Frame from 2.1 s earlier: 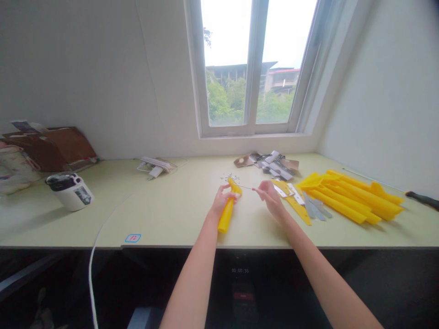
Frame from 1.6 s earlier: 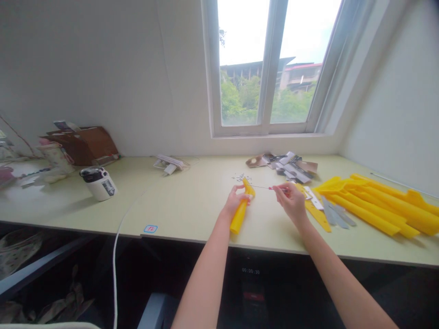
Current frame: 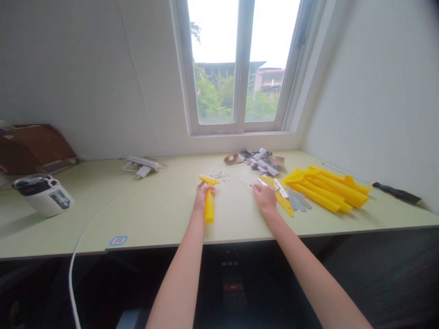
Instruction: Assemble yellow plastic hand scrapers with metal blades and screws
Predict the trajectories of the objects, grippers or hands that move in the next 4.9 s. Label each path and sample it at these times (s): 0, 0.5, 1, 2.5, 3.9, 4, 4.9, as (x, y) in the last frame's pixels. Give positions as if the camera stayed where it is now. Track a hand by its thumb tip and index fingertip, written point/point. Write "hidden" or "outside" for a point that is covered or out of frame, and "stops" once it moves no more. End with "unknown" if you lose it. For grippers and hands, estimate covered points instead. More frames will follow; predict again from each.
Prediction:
small clear-handled screwdriver: (251, 186) (250, 187) (250, 187) (249, 178) (244, 180) stops
right hand: (254, 185)/(253, 186) (227, 180)/(226, 180) (229, 181)/(226, 182) (253, 179)/(253, 179) (250, 180)/(246, 179) stops

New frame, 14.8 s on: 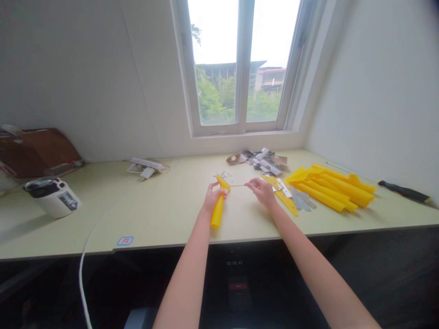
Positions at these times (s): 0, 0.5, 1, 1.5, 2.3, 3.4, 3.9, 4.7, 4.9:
yellow plastic scraper: (219, 205) (192, 198) (191, 188) (182, 201) stops
yellow plastic scraper handle: hidden hidden hidden (317, 190) (287, 170) (224, 206) (226, 207) (232, 210) (233, 211)
metal scraper blade: hidden hidden hidden (268, 184) (268, 184) hidden (254, 173) (231, 176) (231, 176)
left hand: (225, 191)/(219, 183) (195, 185)/(189, 177) (189, 192)/(195, 189) (208, 193)/(213, 186) (238, 191)/(241, 190) (215, 181)/(221, 182) (221, 182)/(223, 183) (230, 185)/(232, 185) (231, 185)/(233, 185)
right hand: (247, 184)/(249, 185) (255, 182)/(253, 181) (261, 188)/(259, 184) (312, 194)/(318, 192) (299, 174)/(300, 174) (272, 186)/(271, 185) (260, 180)/(258, 181) (240, 181)/(239, 184) (239, 181)/(238, 184)

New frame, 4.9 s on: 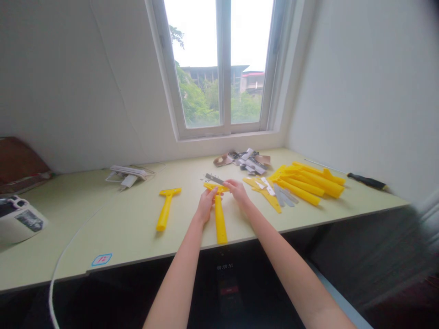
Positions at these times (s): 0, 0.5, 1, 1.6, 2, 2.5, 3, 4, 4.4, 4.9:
yellow plastic scraper handle: (219, 214) (219, 214) (219, 214) (220, 214) (220, 214) (219, 216) (215, 219) (211, 221) stops
metal scraper blade: (216, 179) (233, 172) (239, 177) (228, 182) (219, 181) (217, 187) (214, 188) stops
right hand: (224, 183)/(224, 186) (234, 180)/(234, 177) (241, 178)/(237, 179) (237, 179)/(239, 177) (230, 182)/(231, 182) (224, 188)/(225, 189) (223, 190)/(225, 191) (223, 193)/(225, 196) stops

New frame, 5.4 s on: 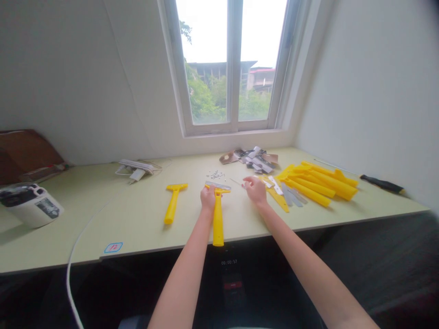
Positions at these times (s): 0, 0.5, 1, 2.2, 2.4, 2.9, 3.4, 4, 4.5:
yellow plastic clamp plate: hidden (255, 179) (240, 172) (223, 178) (222, 184) (222, 185) (220, 186) stops
right hand: (247, 182)/(244, 180) (260, 181)/(258, 177) (242, 171)/(244, 165) (227, 183)/(227, 177) (226, 185)/(226, 184) (227, 187)/(225, 189) stops

